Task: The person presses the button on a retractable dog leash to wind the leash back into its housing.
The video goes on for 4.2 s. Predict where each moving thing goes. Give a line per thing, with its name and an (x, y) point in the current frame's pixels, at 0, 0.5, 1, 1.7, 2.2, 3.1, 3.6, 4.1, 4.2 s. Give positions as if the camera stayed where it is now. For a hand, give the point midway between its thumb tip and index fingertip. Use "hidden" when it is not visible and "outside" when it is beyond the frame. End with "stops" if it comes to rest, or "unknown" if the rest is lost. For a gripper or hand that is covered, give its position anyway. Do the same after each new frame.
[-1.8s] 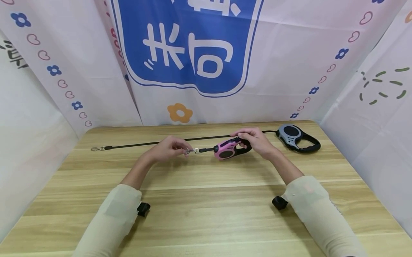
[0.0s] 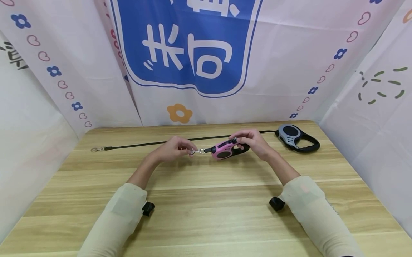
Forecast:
pink retractable dog leash: (227, 150) (227, 150) (227, 150) (226, 151) (227, 152) (228, 156) (227, 160) (226, 170) (227, 171)
left hand: (188, 152) (190, 154) (193, 157) (196, 160) (190, 161) (172, 157) (167, 159) (163, 160) (161, 160)
right hand: (228, 139) (229, 138) (229, 138) (229, 138) (229, 139) (229, 145) (228, 152) (227, 168) (227, 170)

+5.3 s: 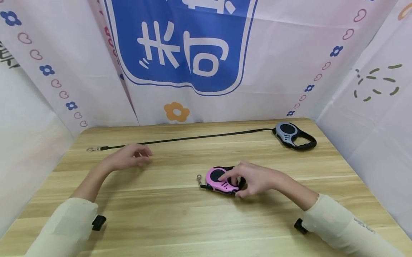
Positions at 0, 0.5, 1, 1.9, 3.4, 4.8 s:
pink retractable dog leash: (223, 179) (222, 184) (222, 190) stops
left hand: (145, 158) (138, 156) (131, 155) (123, 151) (109, 145) (103, 149)
right hand: (222, 187) (222, 194) (225, 199) (235, 180) (278, 143) (290, 148)

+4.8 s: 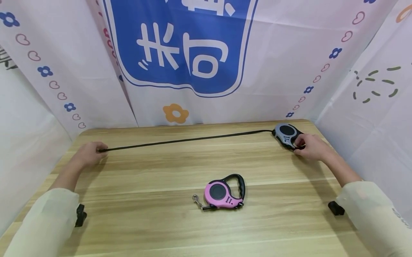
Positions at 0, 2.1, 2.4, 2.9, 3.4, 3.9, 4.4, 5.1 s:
grey retractable dog leash: (290, 136) (291, 135) (293, 134) (296, 133) (298, 129) (300, 128) (302, 129) (305, 135)
right hand: (289, 149) (292, 149) (293, 144) (296, 140) (299, 137) (304, 132) (312, 127) (318, 129)

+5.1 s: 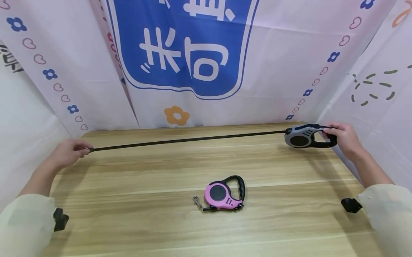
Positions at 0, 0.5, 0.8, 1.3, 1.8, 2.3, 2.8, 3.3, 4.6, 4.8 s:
grey retractable dog leash: (304, 136) (305, 140) (307, 143) (307, 143) (308, 142) (308, 143) stops

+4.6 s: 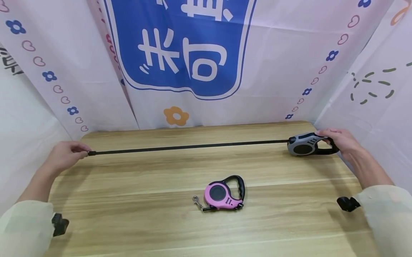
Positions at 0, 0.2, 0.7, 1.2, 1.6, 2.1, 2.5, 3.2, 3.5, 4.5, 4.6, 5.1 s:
grey retractable dog leash: (306, 144) (304, 143) (303, 145) (303, 145) (303, 145) (303, 145) (301, 145) (299, 145) (297, 145) (292, 146) (292, 146) (289, 145)
left hand: (82, 151) (86, 152) (90, 153) (96, 155) (97, 155) (97, 154) (100, 155) (102, 152) (104, 152) (109, 151) stops
right hand: (313, 135) (311, 134) (309, 134) (309, 135) (309, 135) (309, 135) (308, 136) (306, 135) (305, 135) (299, 136) (298, 136) (294, 135)

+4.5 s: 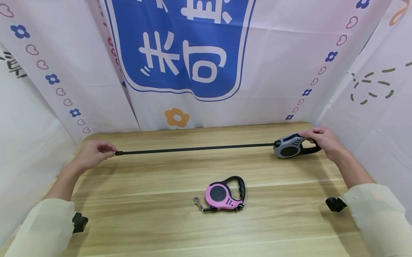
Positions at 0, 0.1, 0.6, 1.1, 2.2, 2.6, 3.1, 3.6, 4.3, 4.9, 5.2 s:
grey retractable dog leash: (292, 146) (292, 146) (289, 146) (289, 146) (282, 145) (280, 146) (278, 145) (275, 144) (270, 144) (266, 143) (265, 144)
left hand: (111, 153) (111, 153) (114, 152) (114, 152) (121, 154) (124, 153) (125, 154) (126, 154) (126, 154) stops
right hand: (299, 137) (298, 137) (294, 135) (292, 134) (285, 133) (283, 132) (281, 132) (278, 131) (274, 130) (269, 130) (268, 130)

